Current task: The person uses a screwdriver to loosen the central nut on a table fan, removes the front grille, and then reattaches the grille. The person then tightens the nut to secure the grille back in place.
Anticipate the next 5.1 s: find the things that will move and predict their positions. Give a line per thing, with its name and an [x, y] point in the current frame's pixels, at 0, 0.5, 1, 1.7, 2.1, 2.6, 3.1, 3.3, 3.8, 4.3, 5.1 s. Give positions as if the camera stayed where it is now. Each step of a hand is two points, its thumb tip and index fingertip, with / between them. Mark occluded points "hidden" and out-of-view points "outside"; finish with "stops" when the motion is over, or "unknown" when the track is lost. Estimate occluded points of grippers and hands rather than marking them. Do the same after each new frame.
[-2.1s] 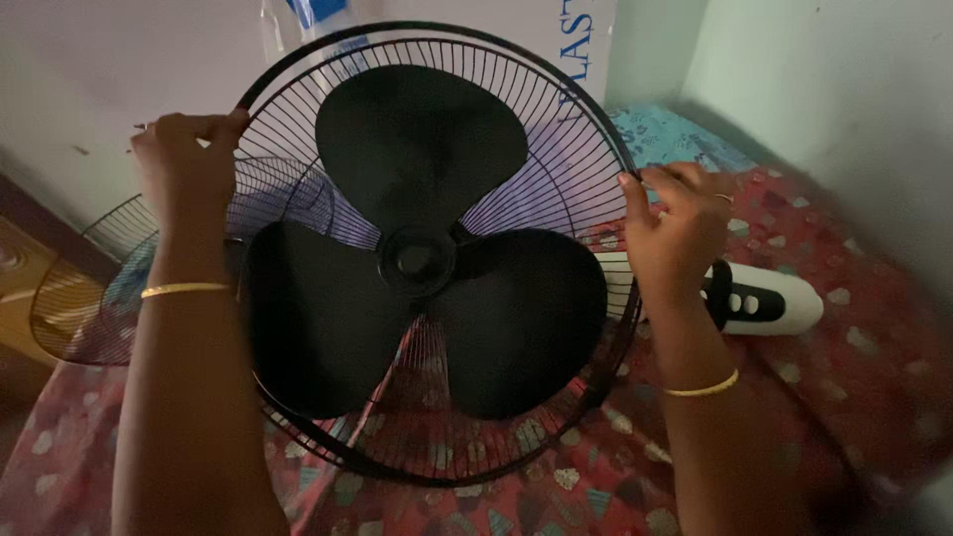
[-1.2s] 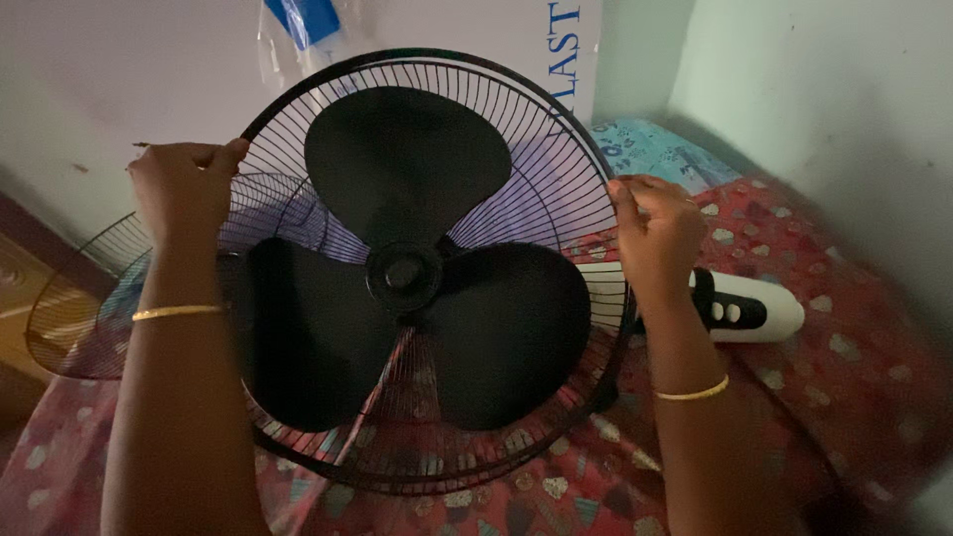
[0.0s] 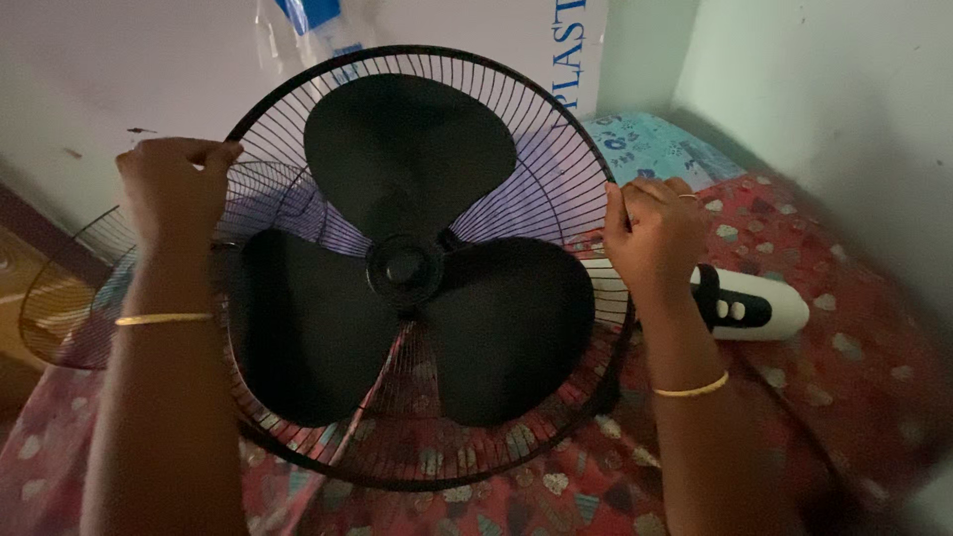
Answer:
left hand: [236, 152]/[226, 150] [181, 353]/[156, 364] [183, 372]/[174, 368] [297, 470]/[262, 484] [304, 475]/[301, 495] [310, 479]/[292, 472] [343, 504]/[317, 454] [469, 513]/[467, 494] [479, 521]/[480, 505] [481, 504]/[481, 491] [496, 488]/[484, 481]
right hand: [610, 183]/[627, 211] [612, 194]/[626, 218] [617, 199]/[625, 221] [612, 196]/[623, 222] [609, 200]/[622, 224] [598, 196]/[615, 224] [609, 195]/[623, 225] [618, 200]/[628, 222] [610, 203]/[621, 218] [616, 201]/[620, 218] [618, 212]/[630, 200]

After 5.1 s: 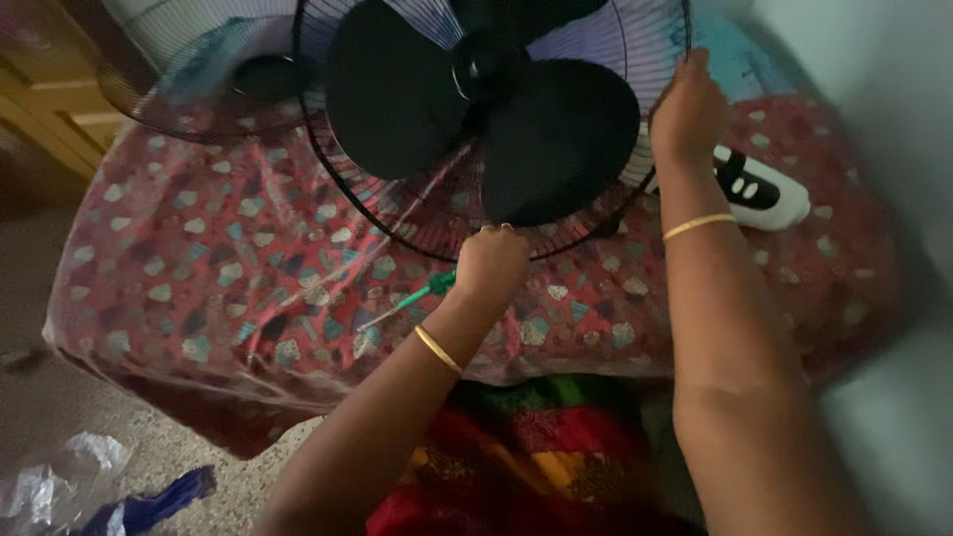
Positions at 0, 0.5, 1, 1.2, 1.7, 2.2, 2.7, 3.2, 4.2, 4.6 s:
green-handled screwdriver: [411, 299] [411, 299] [411, 299] [411, 299] [411, 299] [411, 299] [411, 299] [411, 299] [411, 299] [388, 318]
left hand: [516, 272]/[508, 266] [504, 298]/[489, 282] [513, 289]/[498, 278] [514, 296]/[499, 278] [473, 276]/[472, 262] [468, 283]/[470, 276] [430, 279]/[429, 274] [380, 223]/[357, 221] [415, 247]/[392, 242] [432, 259]/[385, 241]
right hand: [683, 67]/[697, 59] [661, 192]/[686, 179] [609, 234]/[635, 233] [613, 225]/[636, 221] [600, 241]/[609, 250] [597, 238]/[631, 226] [594, 237]/[626, 222] [542, 282]/[555, 250] [564, 285]/[550, 243] [568, 291]/[554, 242]

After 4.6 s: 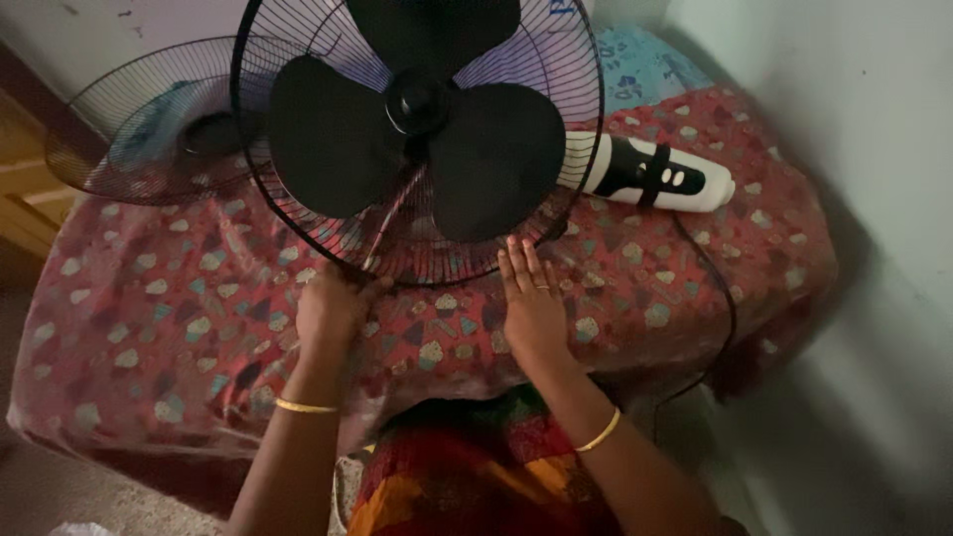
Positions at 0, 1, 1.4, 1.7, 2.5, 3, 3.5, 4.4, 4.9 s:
front wire grille with black logo disc: [200, 124] [200, 124] [200, 124] [200, 124] [200, 124] [184, 114] [165, 111] outside [294, 82]
green-handled screwdriver: [306, 391] [295, 401] [247, 305] [253, 294] [254, 273] stops
left hand: [388, 283]/[343, 273] [337, 267]/[338, 273] [156, 235]/[177, 234] [203, 227]/[208, 232] [234, 233]/[231, 228] [227, 171]/[193, 151] [168, 182]/[149, 158] [48, 258]/[12, 278] [48, 206]/[10, 202]
right hand: [525, 294]/[504, 250] [496, 291]/[542, 245] [502, 296]/[539, 248] [530, 267]/[579, 231] [566, 257]/[562, 230] [508, 260]/[500, 249] [519, 263]/[503, 250] [514, 258]/[507, 243] [551, 163]/[551, 107]

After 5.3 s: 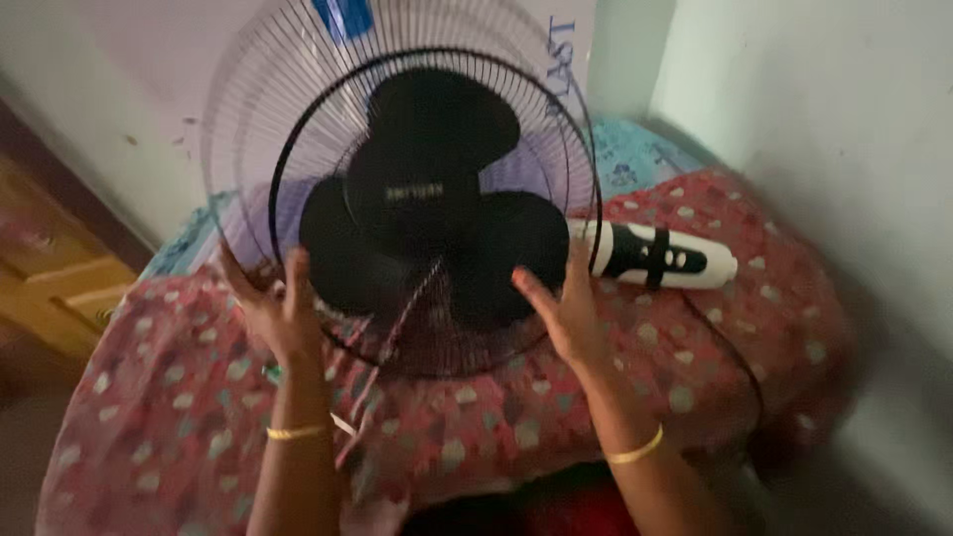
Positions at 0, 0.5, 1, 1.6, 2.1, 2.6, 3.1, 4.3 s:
front wire grille with black logo disc: [408, 188] [420, 204] [422, 206] [422, 202] [423, 205] [442, 202] [430, 201] [425, 201]
left hand: [302, 253]/[218, 242] [333, 277]/[262, 263] [334, 279]/[281, 273] [329, 279]/[260, 296] [340, 286]/[261, 307] [358, 295]/[316, 324] [313, 287]/[274, 313] [366, 291]/[294, 282]
right hand: [522, 273]/[576, 233] [542, 277]/[579, 244] [548, 283]/[590, 255] [549, 267]/[586, 246] [518, 276]/[516, 282] [601, 285]/[610, 284] [578, 281]/[592, 282] [572, 291]/[573, 281]

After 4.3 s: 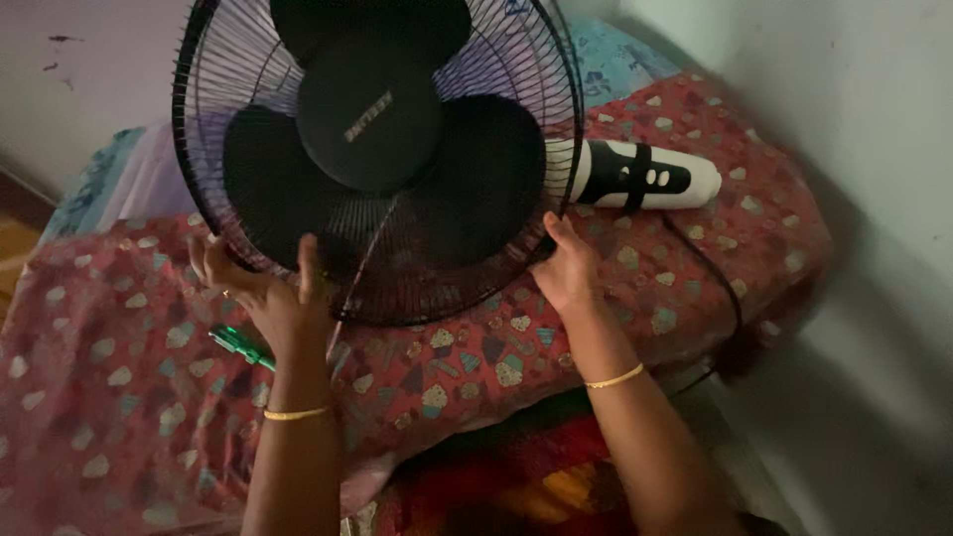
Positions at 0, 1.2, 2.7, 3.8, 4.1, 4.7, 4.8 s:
left hand: [306, 237]/[214, 233] [241, 256]/[250, 278] [427, 307]/[401, 245] [393, 293]/[383, 264] [273, 288]/[223, 266] [285, 271]/[248, 230] [293, 271]/[253, 235]
right hand: [551, 217]/[550, 204] [556, 209]/[563, 205] [605, 203]/[547, 195] [585, 211]/[561, 197] [558, 193]/[572, 153] [608, 170]/[572, 157] [621, 160]/[569, 168]

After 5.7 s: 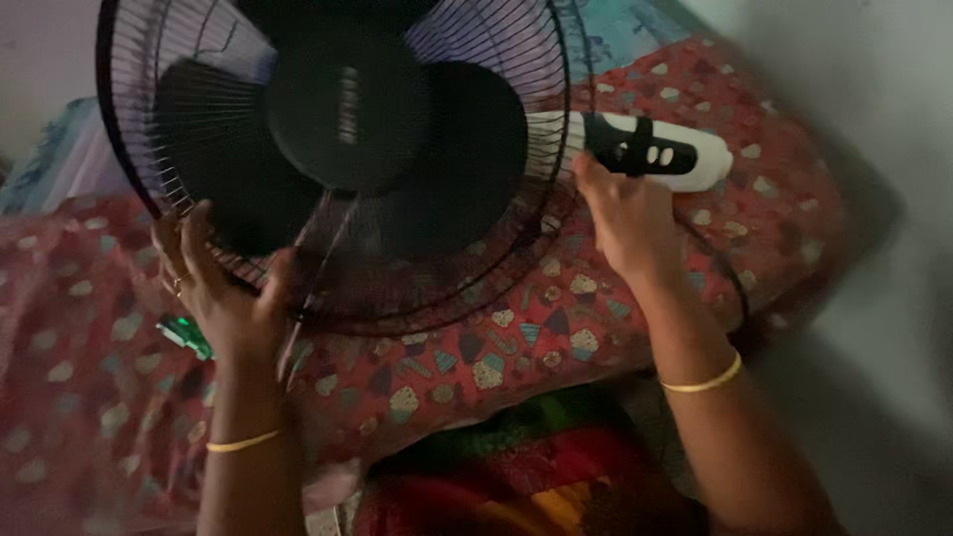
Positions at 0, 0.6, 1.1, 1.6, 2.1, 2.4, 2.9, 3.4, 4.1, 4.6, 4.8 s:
front wire grille with black logo disc: [348, 106] [333, 94] [327, 91] [330, 98] [326, 113] [323, 109] [355, 96] [346, 86] [337, 85] [335, 84] [318, 79]
left hand: [285, 249]/[194, 205] [273, 242]/[196, 201] [281, 239]/[203, 191] [257, 234]/[167, 217] [244, 233]/[152, 238] [227, 241]/[162, 237] [205, 217]/[131, 222] [198, 214]/[89, 232] [200, 209]/[74, 225] [198, 216]/[132, 218] [194, 214]/[102, 210]
right hand: [584, 163]/[590, 217] [536, 184]/[557, 201] [540, 188]/[548, 188] [531, 203]/[557, 146] [515, 250]/[562, 153] [516, 241]/[554, 163] [569, 184]/[588, 198] [572, 170]/[601, 125] [610, 118]/[615, 105] [601, 92]/[608, 97] [607, 68]/[586, 100]

